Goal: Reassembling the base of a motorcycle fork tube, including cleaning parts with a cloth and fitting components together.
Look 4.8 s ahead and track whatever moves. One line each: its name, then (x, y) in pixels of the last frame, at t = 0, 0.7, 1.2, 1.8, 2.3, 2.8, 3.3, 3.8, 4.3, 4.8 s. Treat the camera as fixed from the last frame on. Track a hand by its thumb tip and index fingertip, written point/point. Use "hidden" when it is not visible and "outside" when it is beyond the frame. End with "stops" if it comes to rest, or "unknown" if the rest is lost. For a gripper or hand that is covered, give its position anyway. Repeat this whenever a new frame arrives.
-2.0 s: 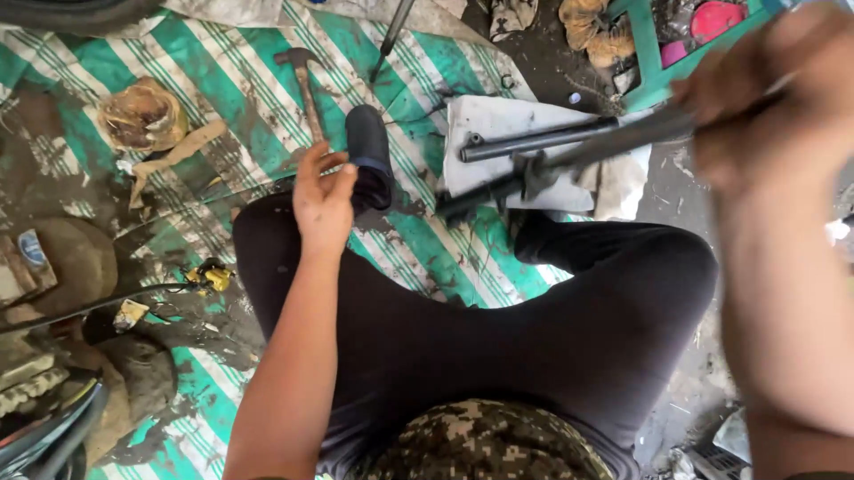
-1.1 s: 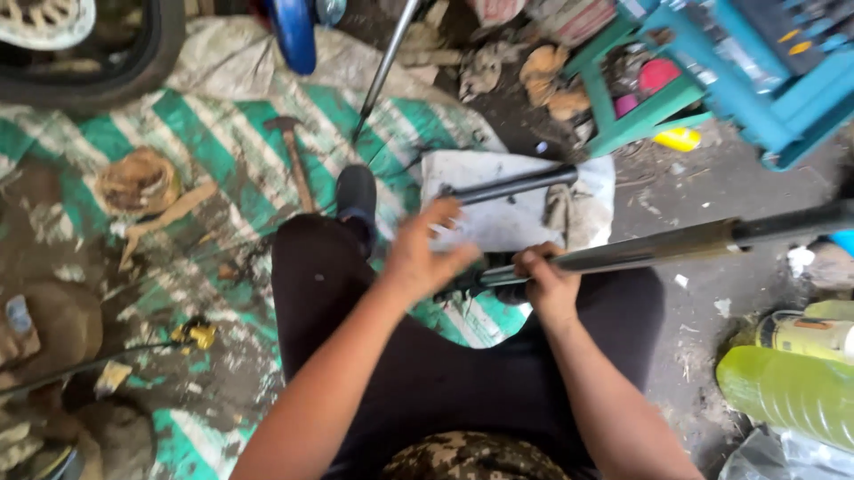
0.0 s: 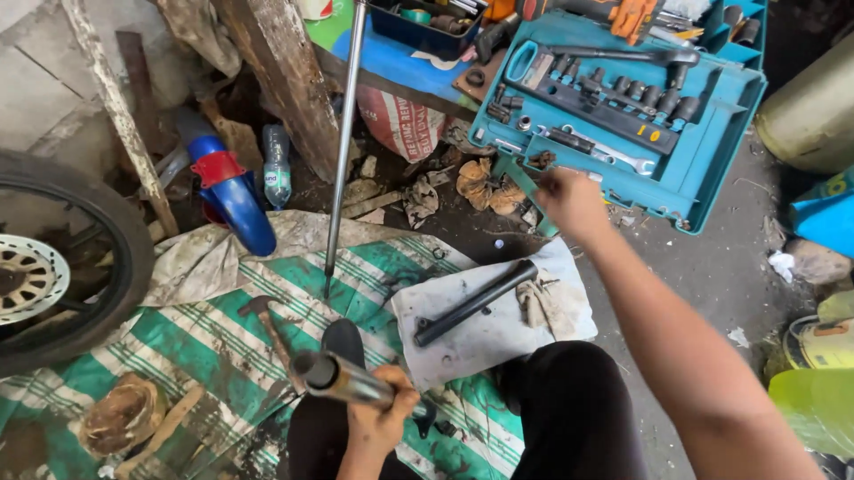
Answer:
metal fork tube with black base: (371, 391) (353, 397) (366, 394) (465, 464) (459, 438) (474, 408) (487, 418) (486, 419) (478, 411) (450, 444)
small chrome socket: (524, 124) (549, 114) (592, 221) (613, 455) (606, 432) outside outside outside outside (493, 447)
left hand: (413, 394)/(405, 385) (400, 382)/(393, 381) (409, 391)/(402, 394) (506, 465)/outside (496, 446)/(471, 475) (496, 430)/(475, 444) (504, 437)/(484, 449) (505, 439)/(488, 453) (499, 428)/(478, 447) (506, 463)/(485, 413)
right hand: (538, 197)/(538, 184) (545, 117)/(554, 111) (608, 223)/(584, 195) (603, 453)/(597, 416) (592, 429)/(598, 406) outside outside/(517, 474) outside outside/(571, 449) (496, 445)/(499, 415)

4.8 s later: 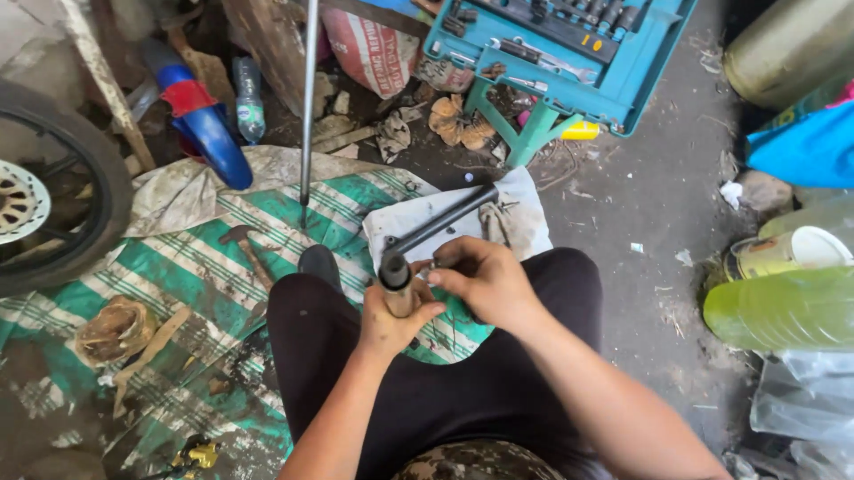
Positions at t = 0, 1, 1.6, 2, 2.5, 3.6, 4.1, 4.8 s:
metal fork tube with black base: (398, 293) (355, 311) (351, 328) (420, 302) (443, 312) (461, 312) (432, 274) (479, 284)
small chrome socket: (426, 275) (396, 294) (393, 305) hidden hidden hidden (495, 270) (471, 215)
long black socket: (519, 51) (519, 51) (534, 70) (546, 248) (502, 321) (500, 342) (511, 309) (497, 236)
left hand: (446, 305)/(428, 269) (400, 305)/(394, 286) (398, 317)/(394, 295) (445, 304)/(441, 280) (464, 322)/(465, 303) (484, 334)/(480, 295) (454, 293)/(451, 286) (477, 288)/(472, 257)
right hand: (434, 284)/(438, 264) (532, 78)/(533, 62) (541, 78)/(546, 71) (551, 251)/(539, 224) (511, 333)/(494, 310) (501, 337)/(477, 317) (514, 281)/(490, 268) (490, 214)/(472, 221)

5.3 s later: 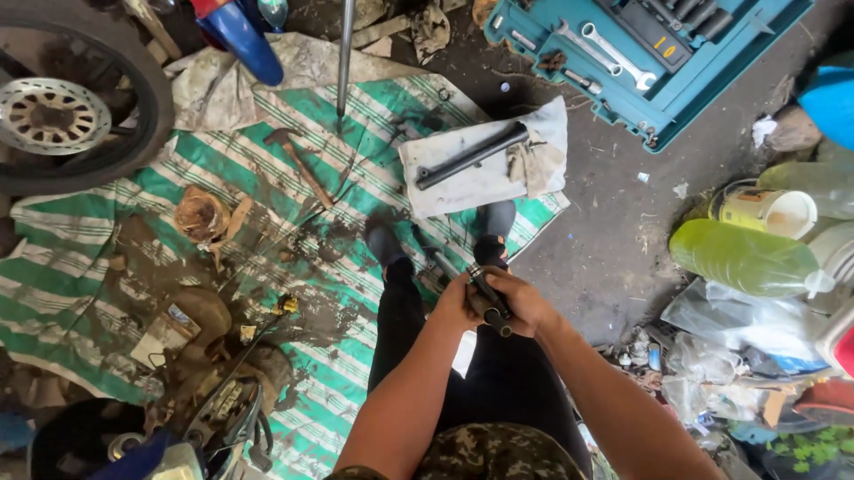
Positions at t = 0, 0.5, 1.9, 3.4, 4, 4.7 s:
metal fork tube with black base: (467, 293) (486, 288) (477, 288) (476, 287) (473, 292) (464, 289)
small chrome socket: (475, 273) (565, 310) (534, 340) (531, 341) (517, 348) (496, 355)
long black socket: (494, 299) (588, 320) (549, 356) (546, 357) (534, 361) (512, 369)
left hand: (466, 263)/(470, 287) (490, 267)/(483, 276) (496, 280)/(493, 290) (494, 281)/(492, 290) (490, 291)/(492, 292) (483, 297)/(488, 294)
right hand: (485, 274)/(475, 269) (575, 330)/(567, 307) (550, 369)/(547, 338) (542, 367)/(541, 340) (533, 374)/(529, 346) (516, 381)/(509, 349)

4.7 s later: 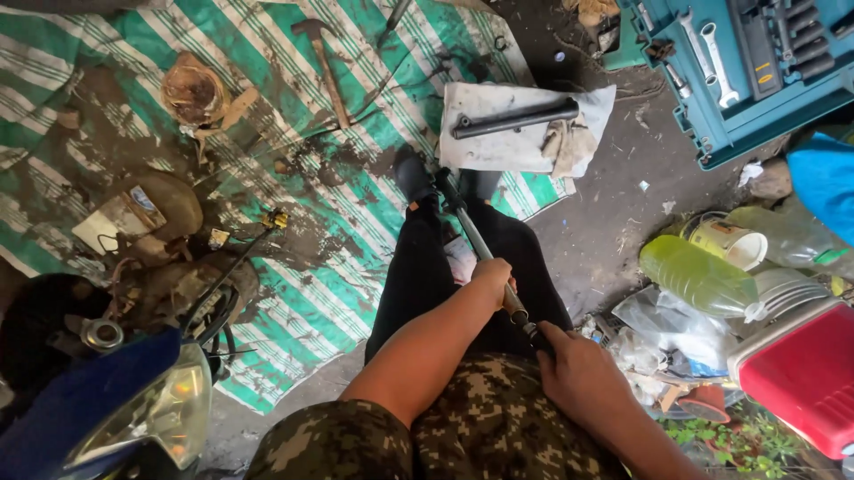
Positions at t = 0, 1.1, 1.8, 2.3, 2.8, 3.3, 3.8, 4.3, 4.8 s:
metal fork tube with black base: (483, 256) (469, 262) (454, 255) (460, 259) (480, 244) (473, 255) (478, 259) (480, 242) (494, 243)
small chrome socket: (530, 329) (513, 335) (518, 335) (524, 334) (553, 303) (474, 220) (472, 227) (503, 225) (544, 311)
long black socket: (543, 347) (528, 346) (535, 345) (542, 343) (574, 311) (486, 244) (486, 250) (521, 237) (556, 327)
left hand: (500, 269)/(505, 268) (491, 283)/(481, 285) (479, 294)/(454, 286) (487, 286)/(467, 282) (494, 248)/(492, 254) (496, 264)/(500, 274) (444, 234)/(475, 258) (486, 215)/(484, 220) (489, 216)/(482, 223)
right hand: (546, 359)/(543, 328) (534, 362)/(523, 328) (540, 362)/(528, 331) (548, 358)/(536, 327) (573, 320)/(564, 296) (487, 223)/(478, 226) (483, 231)/(477, 236) (518, 237)/(512, 223) (562, 343)/(557, 303)

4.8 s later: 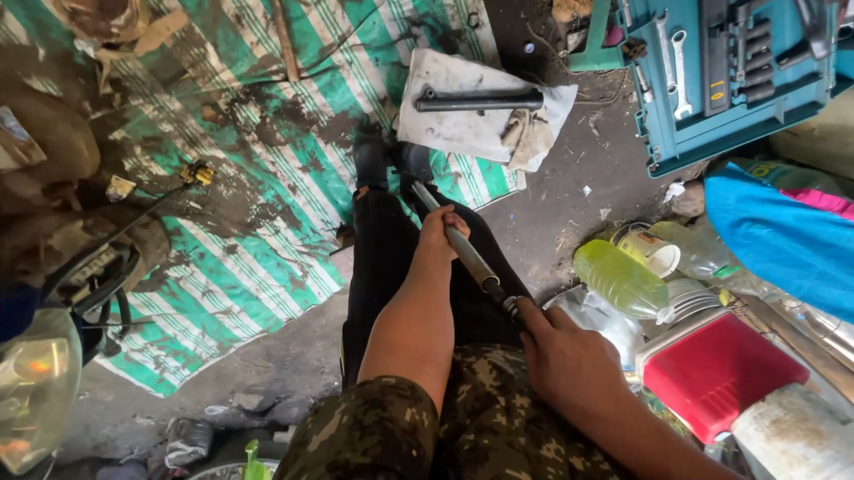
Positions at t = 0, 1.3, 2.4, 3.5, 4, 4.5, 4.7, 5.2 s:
metal fork tube with black base: (454, 235) (466, 227) (468, 222) (477, 223) stops
small chrome socket: (511, 305) (512, 289) (523, 278) (535, 288) (529, 298) stops
long black socket: (522, 323) (523, 304) (533, 290) (561, 313) (550, 322) (552, 316) (552, 319) (550, 310)
left hand: (452, 206)/(444, 213) (460, 203)/(457, 209) (464, 198)/(465, 208) stops
right hand: (527, 339)/(525, 297) (521, 317)/(525, 287) (521, 295)/(540, 284) (558, 295)/(557, 300) (546, 338)/(559, 319) (544, 335)/(551, 293) (547, 336)/(543, 289) (546, 326)/(539, 290)

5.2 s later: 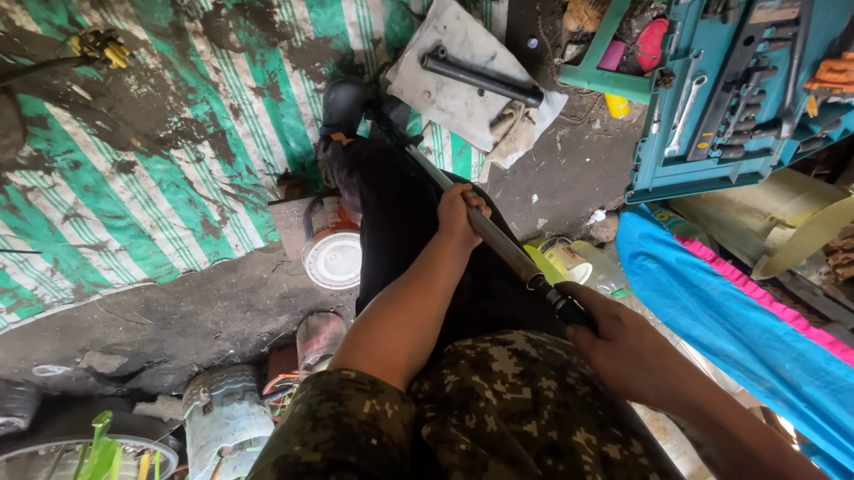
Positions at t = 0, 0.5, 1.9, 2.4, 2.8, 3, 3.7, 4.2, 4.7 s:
long black socket: (576, 317) (572, 318) (570, 326) (570, 333) (568, 336) (561, 333) (580, 344) (584, 339) (565, 322)
right hand: (576, 333)/(562, 295) (566, 333)/(587, 311) (567, 302)/(555, 308) (578, 314)/(561, 329) (582, 353)/(566, 342) (572, 352)/(571, 336) (578, 359)/(568, 310) (580, 359)/(580, 333) (556, 336)/(571, 320)

